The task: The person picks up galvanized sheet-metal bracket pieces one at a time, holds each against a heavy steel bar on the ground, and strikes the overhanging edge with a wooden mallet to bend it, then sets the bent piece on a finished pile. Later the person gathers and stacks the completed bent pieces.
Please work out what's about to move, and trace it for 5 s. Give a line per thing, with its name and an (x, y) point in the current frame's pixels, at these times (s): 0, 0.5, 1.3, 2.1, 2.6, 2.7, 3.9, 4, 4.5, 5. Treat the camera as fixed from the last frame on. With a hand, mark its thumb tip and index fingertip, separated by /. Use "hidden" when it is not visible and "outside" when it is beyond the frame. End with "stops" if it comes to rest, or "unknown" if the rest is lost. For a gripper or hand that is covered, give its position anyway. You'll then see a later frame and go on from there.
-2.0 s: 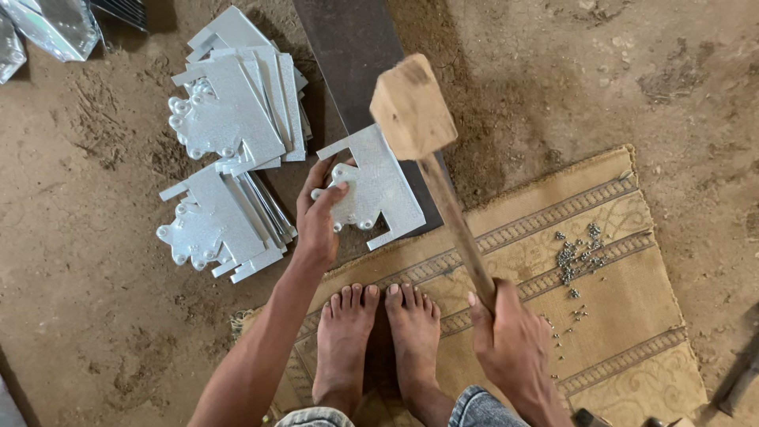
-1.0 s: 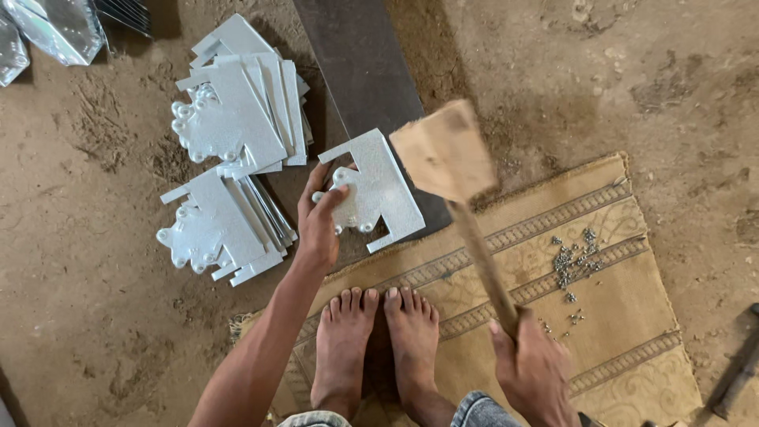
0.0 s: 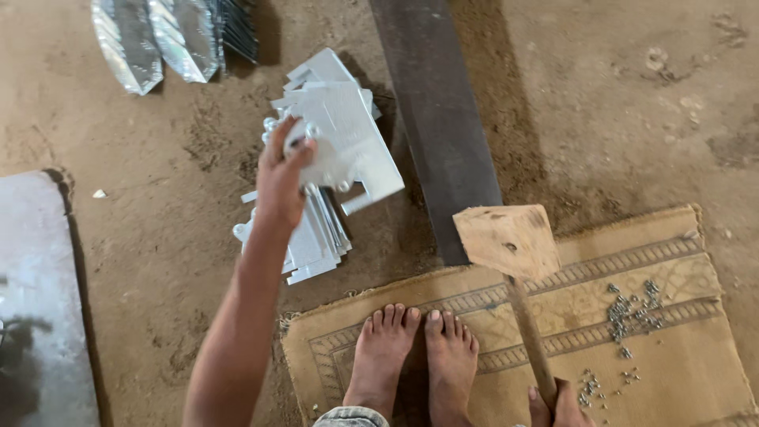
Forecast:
wooden mallet: (514, 279) (505, 279) (500, 278) (539, 239) (506, 283) (571, 315) (519, 206) (591, 236) (516, 243) (554, 290)
galvanized sheet-metal bracket: (344, 148) (310, 142) stops
galvanized sheet-metal bracket: (291, 235) (273, 229) (390, 218) (418, 220) (418, 220) (419, 222) (419, 218) (419, 218) (420, 215) (414, 200)
left hand: (305, 146)/(292, 121) (254, 267)/(231, 223) (353, 226)/(354, 214) (398, 207)/(384, 178) (398, 211)/(382, 181) (398, 211)/(383, 182) (398, 210)/(381, 178) (398, 210)/(380, 179) (397, 203)/(370, 174) (390, 191)/(365, 164)
right hand: (529, 389)/(545, 382) (521, 386)/(538, 382) (502, 376)/(513, 375) (534, 355)/(546, 352) (530, 398)/(542, 402) (543, 400)/(554, 399) (521, 333)/(533, 340) (532, 337)/(542, 335) (528, 366)/(543, 360) (527, 369)/(545, 374)

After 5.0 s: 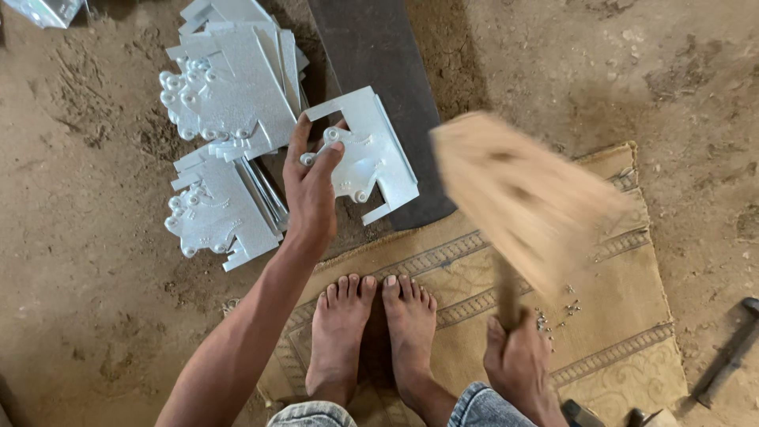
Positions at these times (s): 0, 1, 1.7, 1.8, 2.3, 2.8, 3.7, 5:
wooden mallet: (516, 237) (441, 169) (441, 107) (494, 118) (471, 166) (480, 160) (514, 145) (498, 241)
galvanized sheet-metal bracket: (365, 157) (363, 156) (367, 154) (368, 155) (253, 101) (247, 100) stops
galvanized sheet-metal bracket: (223, 211) (223, 211) (223, 211) (223, 211) (223, 211) (214, 208) (374, 165) (374, 174)
left hand: (337, 148)/(306, 118) (334, 150)/(322, 121) (337, 150)/(322, 120) (337, 152)/(323, 120) (197, 92)/(175, 79) (199, 246)/(167, 223) (355, 152)/(338, 122) (348, 166)/(339, 127)
right hand: (493, 317)/(509, 319) (477, 295)/(494, 295) (482, 255)/(498, 248) (486, 251)/(500, 248) (487, 277)/(506, 276) (486, 269)/(505, 274) (502, 277)/(513, 278) (500, 334)/(517, 330)

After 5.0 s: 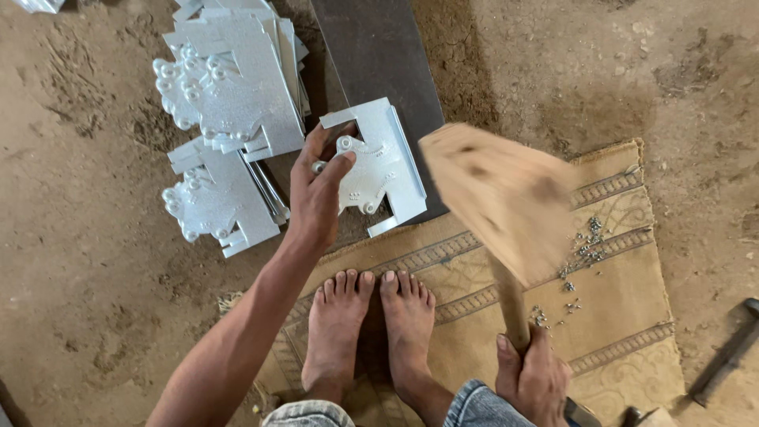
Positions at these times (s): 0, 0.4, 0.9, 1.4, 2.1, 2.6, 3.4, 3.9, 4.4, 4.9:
wooden mallet: (500, 237) (517, 160) (469, 131) (524, 217) (464, 216) (549, 283) (460, 141) (494, 153) (483, 165) (487, 164)
galvanized sheet-metal bracket: (375, 168) (377, 169) (377, 168) (375, 167) (368, 166) (373, 166) (374, 168) (375, 168) (236, 86) (236, 86)
galvanized sheet-metal bracket: (222, 197) (222, 197) (222, 197) (222, 197) (222, 197) (222, 197) (222, 197) (222, 197) (222, 197) (199, 201)
left hand: (349, 159)/(340, 119) (351, 158)/(342, 120) (349, 157)/(328, 115) (349, 158)/(325, 116) (345, 161)/(320, 115) (345, 161)/(324, 116) (348, 161)/(325, 116) (349, 160)/(326, 115) (162, 81)/(102, 51) (181, 240)/(129, 203)
right hand: (499, 331)/(517, 328) (489, 270)/(503, 274) (486, 277)/(497, 276) (492, 311)/(506, 312) (488, 336)/(500, 333) (499, 332)/(516, 328) (489, 286)/(500, 284) (492, 267)/(509, 262) (492, 275)/(510, 274) (490, 274)/(508, 275)

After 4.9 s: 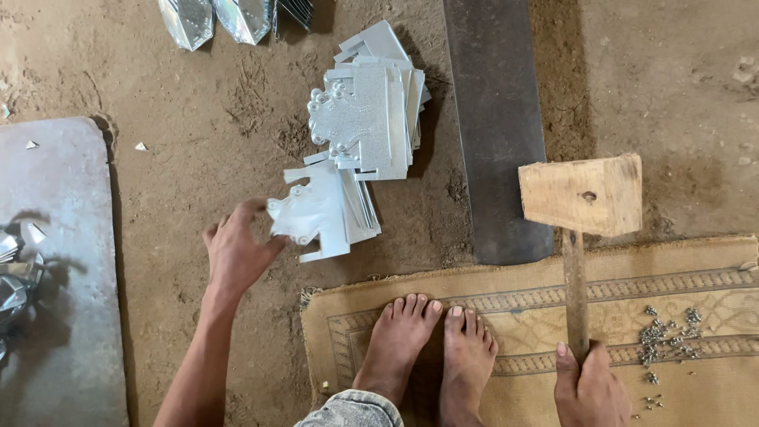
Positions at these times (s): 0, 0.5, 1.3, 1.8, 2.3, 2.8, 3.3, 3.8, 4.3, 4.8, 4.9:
wooden mallet: (576, 234) (573, 239) (545, 224) (661, 377) (570, 310) (555, 236) (649, 284) (554, 265) (642, 339) (554, 239) (622, 272)
galvanized sheet-metal bracket: (312, 211) (462, 230) (474, 223) (477, 224) (475, 224) (475, 222) (477, 224) (475, 220) (469, 199) stops
left hand: (287, 240)/(258, 201) (423, 242)/(414, 213) (458, 207)/(449, 169) (459, 209)/(452, 171) (457, 210)/(443, 169) (456, 211)/(445, 169) (454, 212)/(439, 172) (453, 206)/(437, 162) (443, 189)/(426, 147) stops
right hand: (562, 346)/(581, 353) (554, 354)/(572, 364) (551, 359)/(567, 365) (578, 410)/(588, 408) (558, 416)/(579, 421) (554, 360)/(575, 369) (574, 372)/(592, 375) (555, 405)/(573, 404) (573, 398)/(591, 399) (561, 379)/(579, 384) (576, 374)/(592, 372)

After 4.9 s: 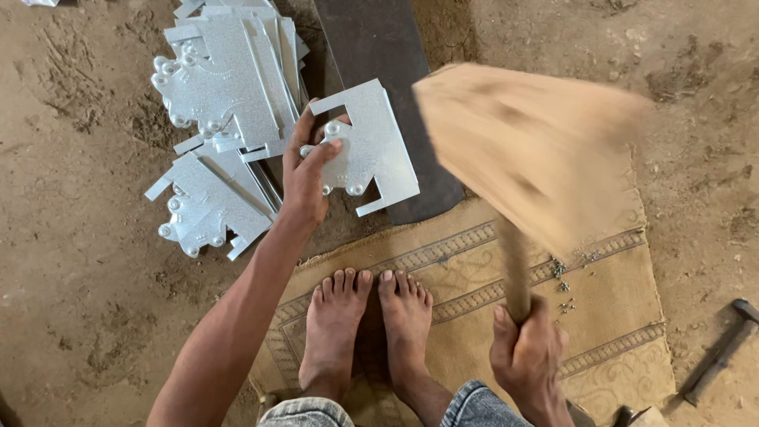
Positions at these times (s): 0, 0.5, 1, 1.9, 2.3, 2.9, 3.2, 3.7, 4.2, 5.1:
wooden mallet: (522, 196) (433, 126) (470, 162) (485, 158) (470, 179) (470, 152) (468, 206) (560, 279) (467, 124) (463, 204)
galvanized sheet-metal bracket: (365, 148) (365, 152) (318, 136) (285, 118) stops
galvanized sheet-metal bracket: (211, 205) (211, 205) (211, 205) (247, 205) (380, 155) (371, 166) stops
left hand: (338, 148)/(311, 104) (338, 150)/(310, 107) (284, 129)/(254, 94) (198, 239)/(187, 226) (346, 150)/(353, 145) (350, 153)/(326, 112) stops
right hand: (496, 300)/(510, 294) (475, 264)/(491, 269) (491, 272)/(509, 268) (477, 270)/(493, 260) (476, 277)/(490, 283) (488, 289)/(503, 286) (490, 317)/(507, 312) (496, 330)/(510, 328) (480, 272)/(497, 270) (489, 325)/(507, 323)

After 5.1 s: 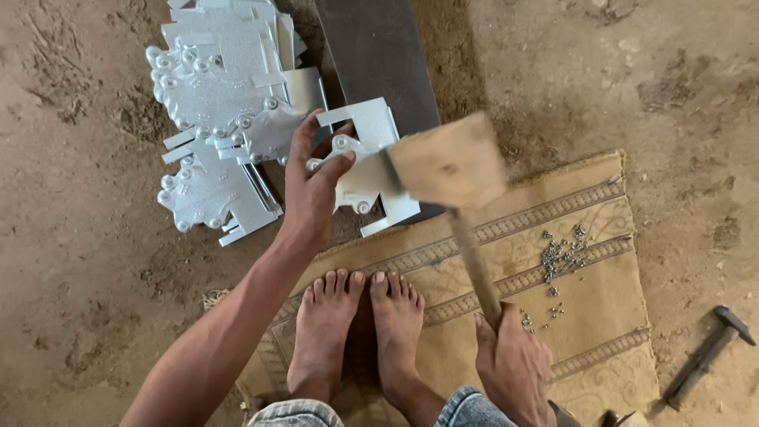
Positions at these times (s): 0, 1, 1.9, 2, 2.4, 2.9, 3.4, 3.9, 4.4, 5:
wooden mallet: (458, 208) (459, 205) (457, 180) (461, 182) (464, 182) (461, 186) (455, 153) (512, 181) (458, 226) (455, 205)
galvanized sheet-metal bracket: (368, 168) (365, 165) (307, 134) (270, 90) (282, 93) stops
galvanized sheet-metal bracket: (215, 193) (215, 193) (215, 193) (215, 193) (214, 186) (243, 207) (368, 161) (364, 168) stops
left hand: (348, 159)/(321, 111) (343, 161)/(321, 117) (278, 123)/(246, 86) (226, 86)/(151, 50) (200, 232)/(157, 175) (188, 244)/(186, 222) (346, 155)/(350, 140) (349, 163)/(335, 120) (349, 161)/(322, 121) (351, 161)/(322, 121)
right hand: (481, 329)/(499, 327) (483, 328)/(498, 324) (477, 289)/(500, 289) (475, 291)/(495, 291) (474, 290)/(491, 287) (462, 295)/(479, 285) (481, 296)/(484, 303) (488, 299)/(494, 299) (479, 341)/(491, 333) (480, 334)/(489, 333)

